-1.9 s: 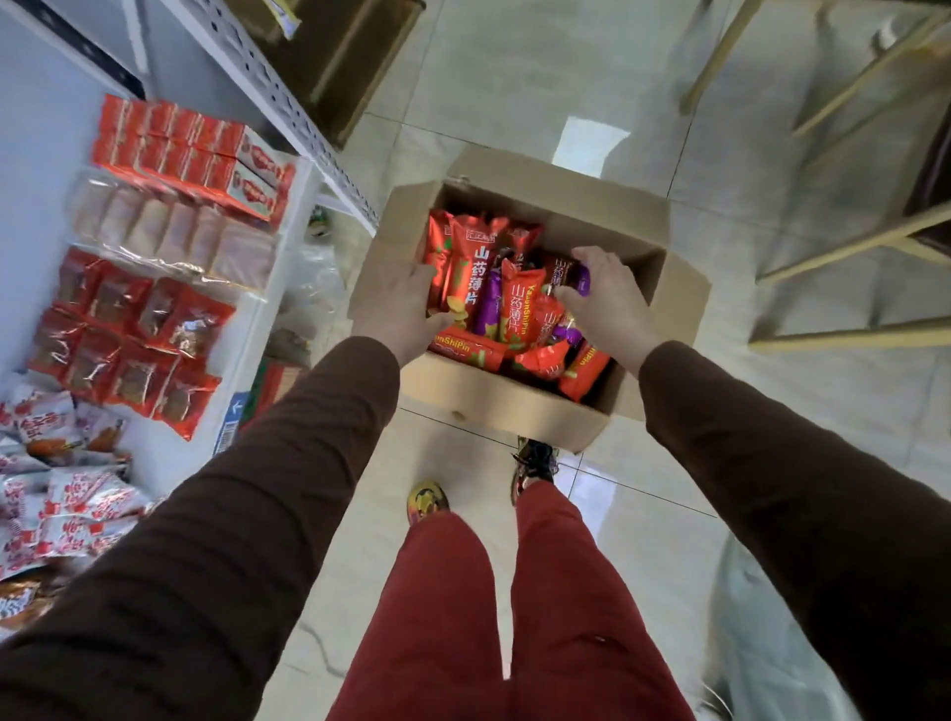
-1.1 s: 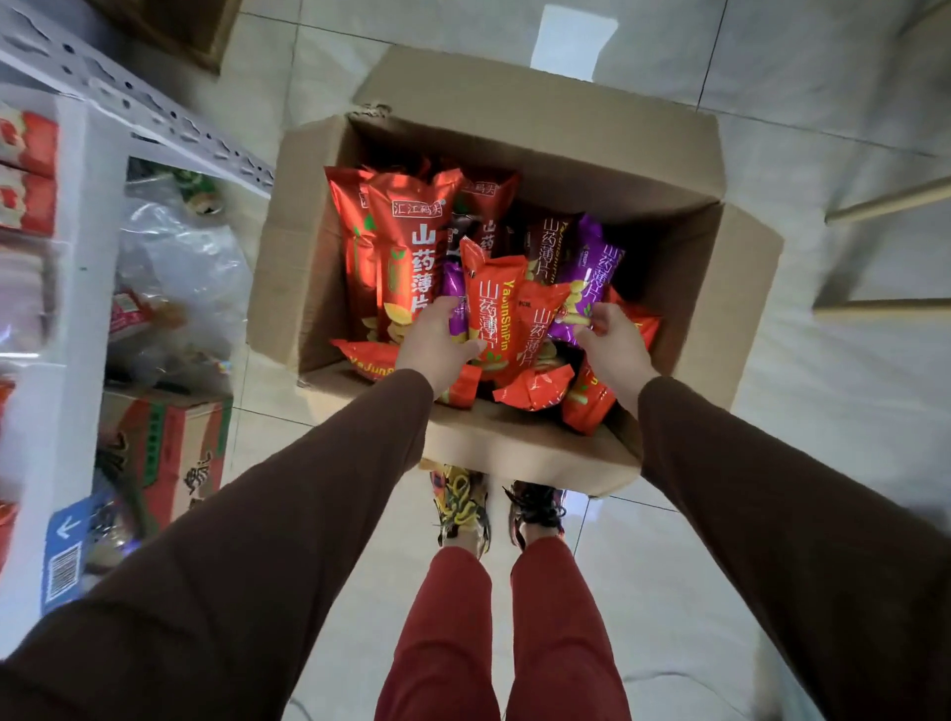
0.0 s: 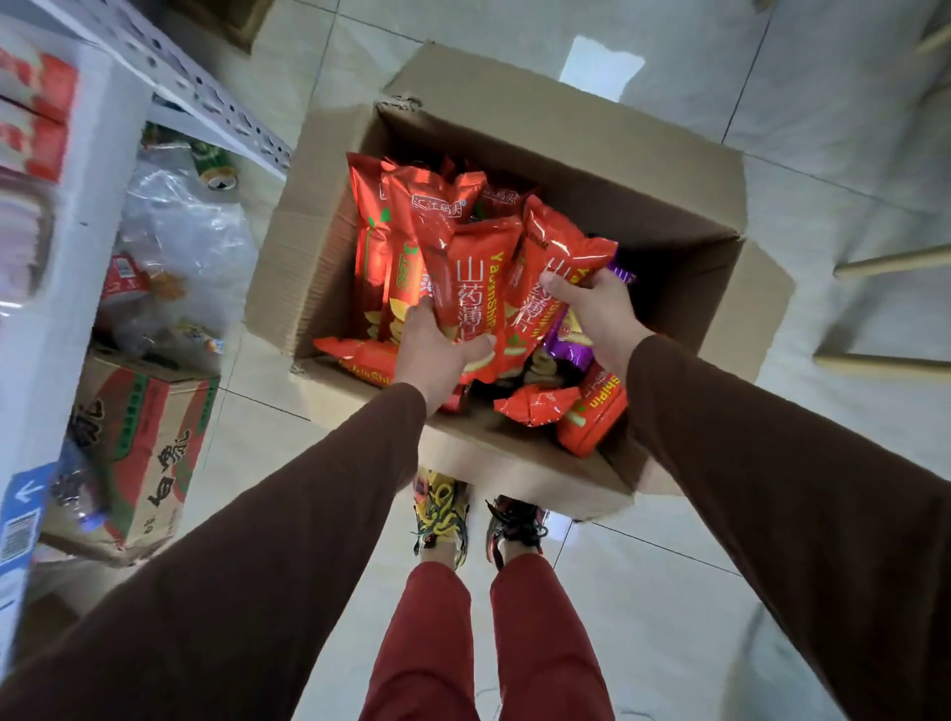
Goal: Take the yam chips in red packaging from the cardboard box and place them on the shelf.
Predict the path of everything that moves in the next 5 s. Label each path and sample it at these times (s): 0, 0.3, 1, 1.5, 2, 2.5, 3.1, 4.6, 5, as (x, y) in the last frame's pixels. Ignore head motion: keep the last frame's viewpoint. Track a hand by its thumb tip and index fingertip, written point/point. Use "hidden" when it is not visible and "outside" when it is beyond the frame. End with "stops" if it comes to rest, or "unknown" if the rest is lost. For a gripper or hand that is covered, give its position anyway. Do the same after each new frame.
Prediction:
red yam chip bag: (475, 290) (341, 231) hidden hidden hidden hidden hidden hidden hidden
red yam chip bag: (544, 282) (484, 176) hidden hidden hidden hidden hidden hidden hidden
left hand: (501, 337)/(455, 304) (400, 310)/(319, 258) unknown
right hand: (542, 281)/(552, 273) (483, 158)/(505, 126) unknown

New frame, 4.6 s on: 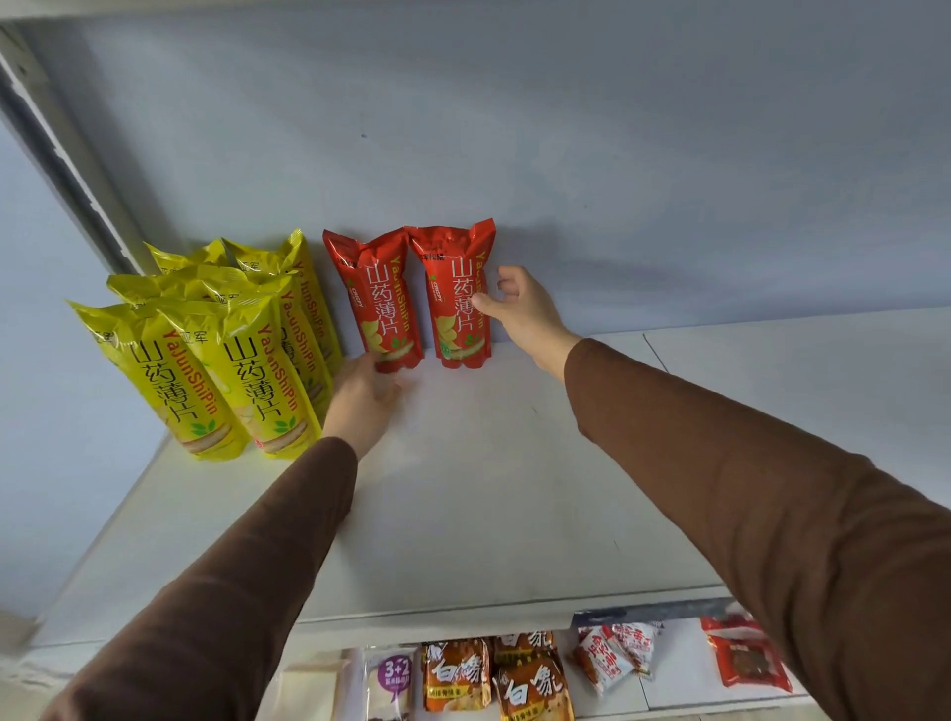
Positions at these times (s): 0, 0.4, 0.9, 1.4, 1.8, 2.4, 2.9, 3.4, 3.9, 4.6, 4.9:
red yam chip bag: (456, 294) (451, 264) stops
left hand: (401, 382)/(385, 358) (463, 422)/(443, 378) (692, 492)/(677, 427) outside outside outside outside outside outside outside outside
right hand: (472, 293)/(499, 271) (527, 336)/(552, 303) (792, 460)/(817, 408) outside outside outside outside outside outside outside outside

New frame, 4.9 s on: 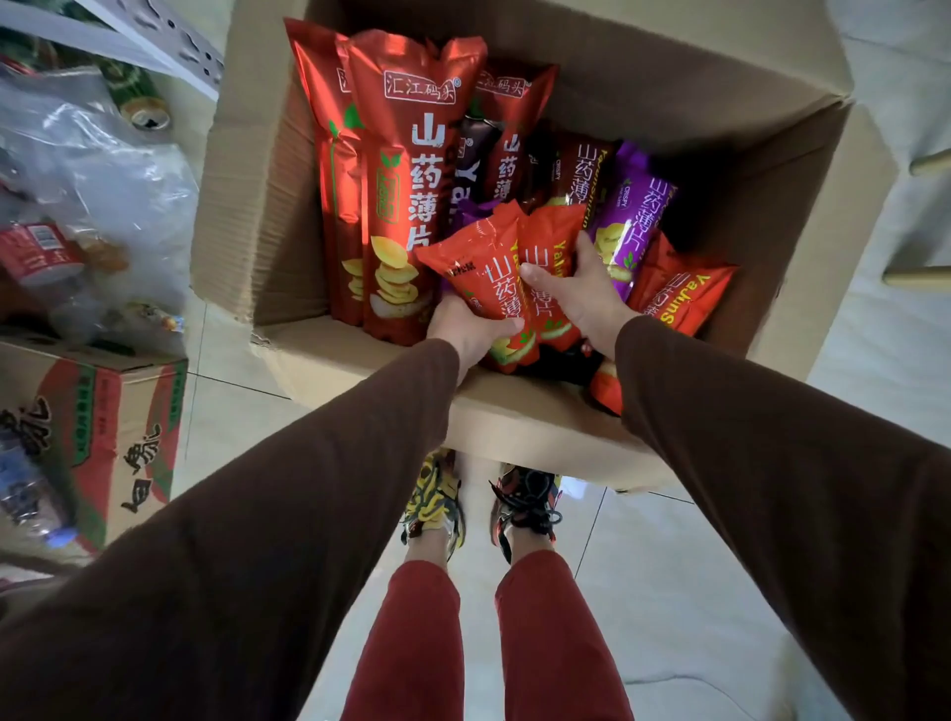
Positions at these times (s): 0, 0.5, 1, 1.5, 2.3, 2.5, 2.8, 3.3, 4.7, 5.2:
red yam chip bag: (487, 282) (365, 245) hidden hidden hidden hidden hidden hidden hidden hidden
red yam chip bag: (551, 271) (531, 149) hidden hidden hidden hidden hidden hidden hidden hidden
left hand: (526, 323)/(479, 292) (404, 276)/(354, 251) unknown
right hand: (519, 269)/(555, 235) (500, 106)/(532, 55) unknown

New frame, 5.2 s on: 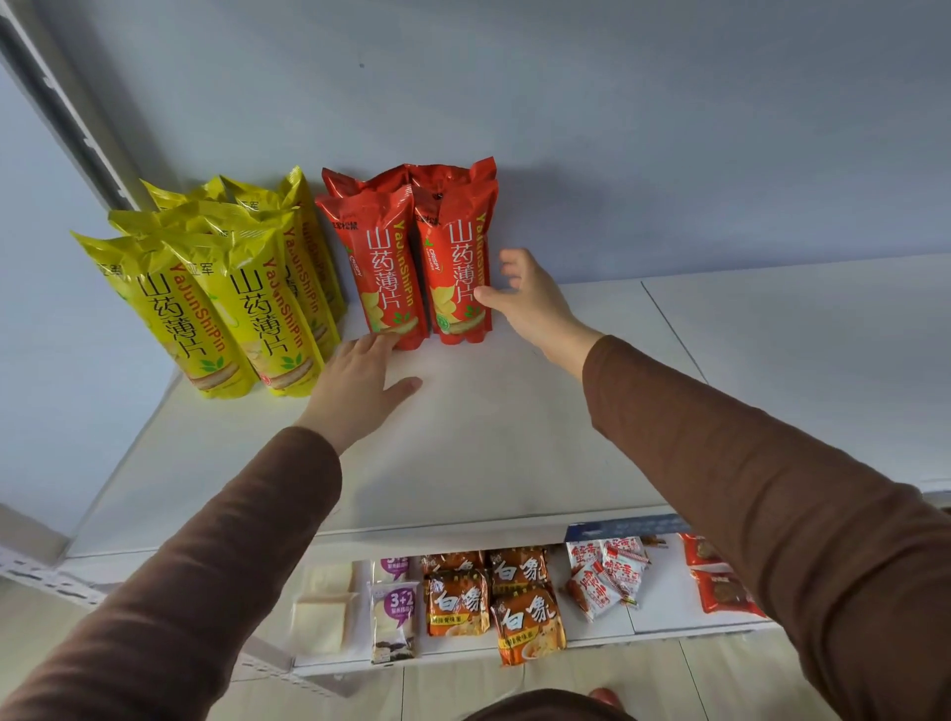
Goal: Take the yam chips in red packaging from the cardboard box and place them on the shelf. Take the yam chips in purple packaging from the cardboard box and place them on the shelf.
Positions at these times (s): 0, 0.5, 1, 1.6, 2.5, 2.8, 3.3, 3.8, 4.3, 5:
left hand: (420, 377)/(397, 331) (516, 385)/(500, 329) (766, 445)/(751, 373) outside outside outside outside outside outside outside
right hand: (472, 285)/(499, 254) (564, 314)/(590, 268) (850, 434)/(883, 376) outside outside outside outside outside outside outside

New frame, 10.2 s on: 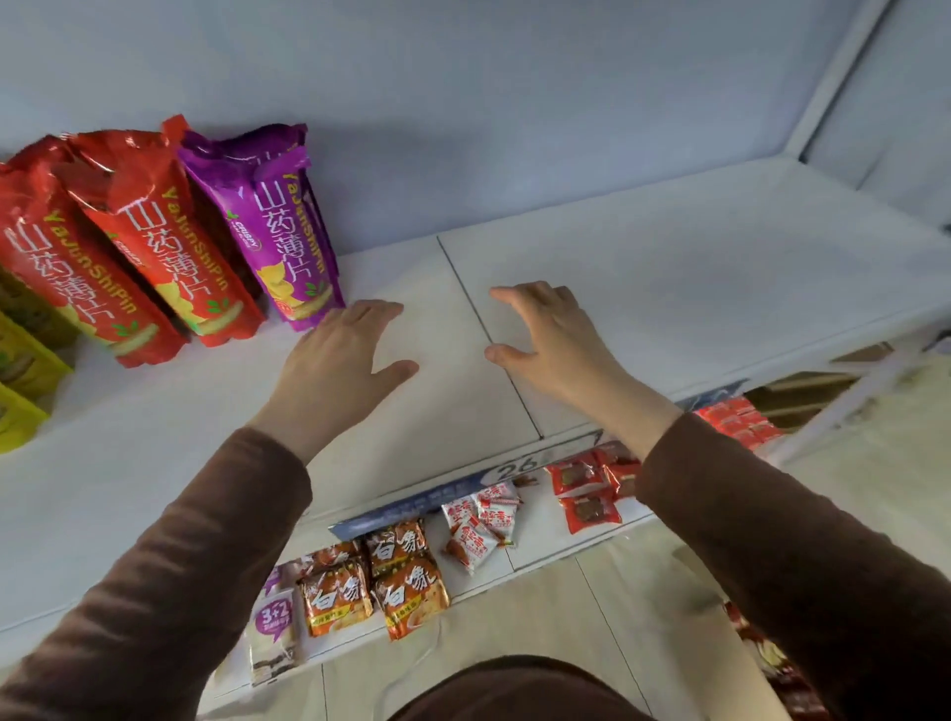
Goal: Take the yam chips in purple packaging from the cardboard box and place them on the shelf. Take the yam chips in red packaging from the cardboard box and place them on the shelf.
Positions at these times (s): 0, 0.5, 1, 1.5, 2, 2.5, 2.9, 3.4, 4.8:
red yam chip bag: hidden hidden outside outside outside outside outside outside (697, 532)
red yam chip bag: hidden hidden outside outside outside outside outside outside (871, 543)
left hand: (413, 360)/(396, 301) (717, 478)/(695, 409) (910, 615)/(907, 549) outside outside outside outside outside (780, 620)/(712, 552)
right hand: (490, 348)/(497, 291) (772, 482)/(789, 431) outside outside outside outside outside outside (898, 530)/(871, 490)

